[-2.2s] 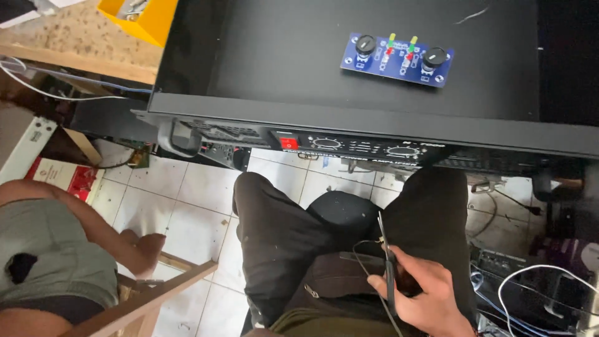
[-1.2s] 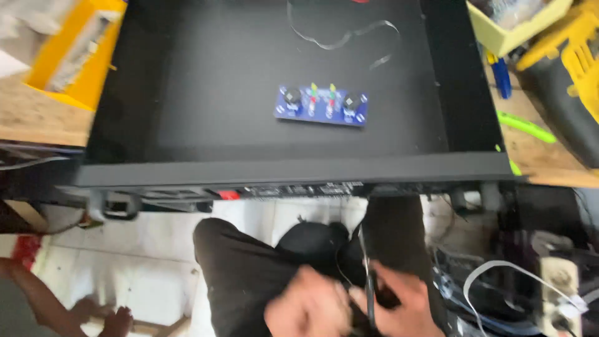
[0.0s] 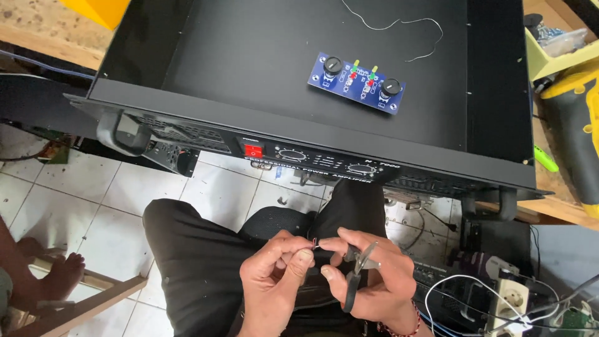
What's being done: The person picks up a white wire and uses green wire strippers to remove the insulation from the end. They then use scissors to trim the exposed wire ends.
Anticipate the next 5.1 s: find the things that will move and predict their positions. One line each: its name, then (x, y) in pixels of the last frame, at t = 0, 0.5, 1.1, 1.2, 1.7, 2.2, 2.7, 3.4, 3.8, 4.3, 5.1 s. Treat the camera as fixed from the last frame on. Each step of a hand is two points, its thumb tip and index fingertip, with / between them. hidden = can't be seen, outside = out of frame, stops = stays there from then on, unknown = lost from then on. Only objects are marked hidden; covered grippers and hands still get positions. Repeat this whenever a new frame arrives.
black-handled scissors: (358, 270) (367, 267) (382, 265) (378, 269) (372, 280) (371, 282) (373, 278) (389, 263) (386, 278) (366, 293) (358, 279)
thin black wire: (314, 246) (325, 254) (349, 257) (351, 260) (349, 263) (347, 263) (346, 263) (352, 262) (347, 257) (337, 255) (333, 264)
left hand: (310, 255)/(315, 248) (321, 260)/(325, 259) (343, 261)/(351, 258) (343, 263)/(353, 261) (346, 266)/(353, 268) (344, 265)/(352, 266) (345, 266)/(352, 266) (345, 267)/(351, 265) (340, 262)/(346, 263) (328, 259)/(335, 255) (327, 271)/(334, 263)
right hand: (325, 264)/(348, 235) (337, 269)/(351, 234) (366, 270)/(379, 239) (366, 281)/(374, 249) (381, 292)/(378, 260) (389, 292)/(377, 260) (398, 286)/(382, 263) (359, 269)/(373, 238) (358, 268)/(371, 243) (344, 276)/(357, 253) (381, 298)/(369, 260)

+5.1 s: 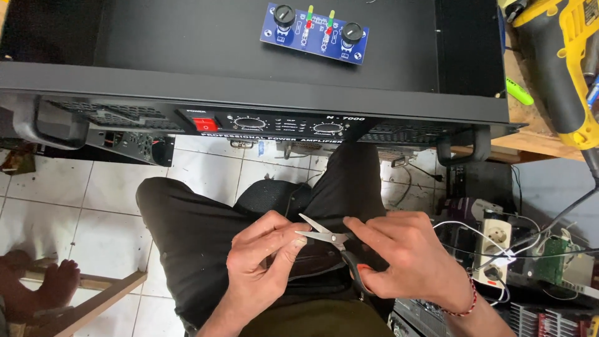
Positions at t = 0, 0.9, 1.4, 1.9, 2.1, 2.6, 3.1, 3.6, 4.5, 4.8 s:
black-handled scissors: (340, 242) (341, 243) (343, 239) (387, 223) (365, 239) (365, 238) (321, 231) stops
thin black wire: (308, 231) (308, 234) (312, 236) (311, 230) (310, 227) (304, 222) (297, 224) (297, 225) (302, 224) (301, 230)
right hand: (364, 256)/(348, 221) (368, 244)/(349, 221) (362, 241)/(354, 216) (353, 228)/(363, 206) (333, 240)/(346, 233) (334, 230)/(346, 204) (348, 239)/(335, 208) (346, 230)/(335, 210) (332, 242)/(331, 214) (351, 239)/(337, 215)

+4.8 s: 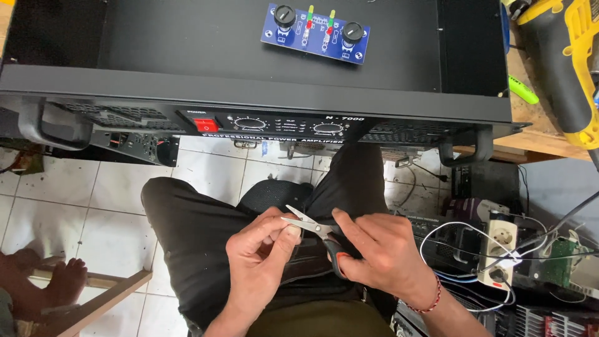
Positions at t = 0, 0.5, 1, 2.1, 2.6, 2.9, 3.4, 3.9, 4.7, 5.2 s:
black-handled scissors: (324, 233) (316, 247) (379, 265) (324, 246) (326, 248) (327, 251) (323, 255) (403, 257) (339, 231) (337, 238)
thin black wire: (300, 229) (297, 237) (281, 236) (297, 261) (296, 249) (297, 242) (300, 239) (292, 230) (300, 235) (286, 227)
left hand: (296, 229)/(302, 235) (291, 239)/(299, 239) (277, 240)/(286, 244) (283, 230)/(296, 242) (283, 230)/(294, 244) (288, 236)/(295, 253) (297, 239)/(304, 257) (270, 242)/(279, 252) (297, 243)/(300, 242) (281, 233)/(285, 232)
right hand: (351, 239)/(337, 215) (326, 254)/(327, 249) (356, 254)/(372, 239) (333, 250)/(333, 227) (328, 259)/(332, 233) (328, 261)/(333, 236) (327, 262)/(335, 237) (400, 246)/(398, 238) (314, 234)/(319, 210) (316, 231)/(320, 212)

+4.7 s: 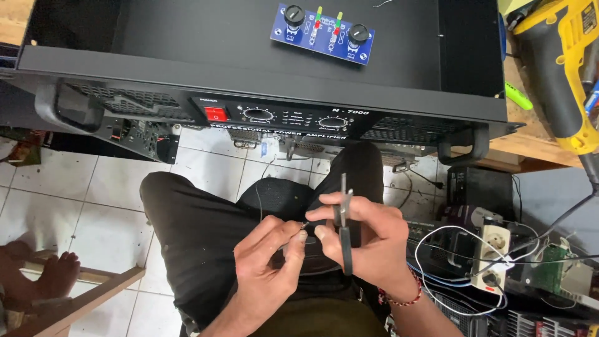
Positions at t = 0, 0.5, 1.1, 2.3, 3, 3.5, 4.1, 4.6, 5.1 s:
black-handled scissors: (343, 223) (339, 228) (302, 240) (318, 233) (570, 226) (387, 231) (364, 239) (340, 229) (343, 233)
thin black wire: (304, 226) (291, 217) (279, 224) (265, 221) (324, 224) (318, 229) (316, 220) (308, 231) (309, 241)
left hand: (301, 233)/(304, 233) (285, 223)/(289, 222) (271, 225)/(277, 231) (267, 230)/(271, 232) (310, 227)/(312, 212) (306, 225)/(313, 200) (304, 220)/(310, 200) (304, 234)/(312, 220) (304, 237)/(312, 224)
right hand: (318, 225)/(324, 202) (320, 222)/(324, 204) (315, 247)/(316, 219) (305, 238)/(314, 210) (478, 209)/(540, 170) (331, 233)/(347, 190) (322, 234)/(334, 196) (339, 229)/(337, 200) (363, 229)/(342, 209)

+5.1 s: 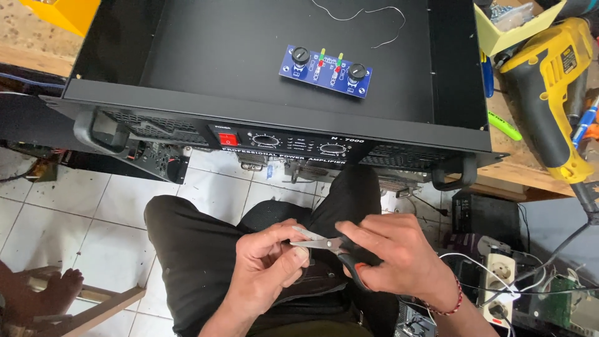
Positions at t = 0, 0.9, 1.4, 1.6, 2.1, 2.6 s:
black-handled scissors: (336, 246) hidden hidden hidden (582, 96) hidden
thin black wire: (307, 256) (309, 252) (309, 223) (307, 224) (320, 239) (310, 244)
left hand: (303, 252)/(311, 240) (295, 238)/(304, 230) (304, 234)/(310, 223) (301, 233)/(309, 222) (311, 249)/(320, 244) (304, 253)/(313, 248)

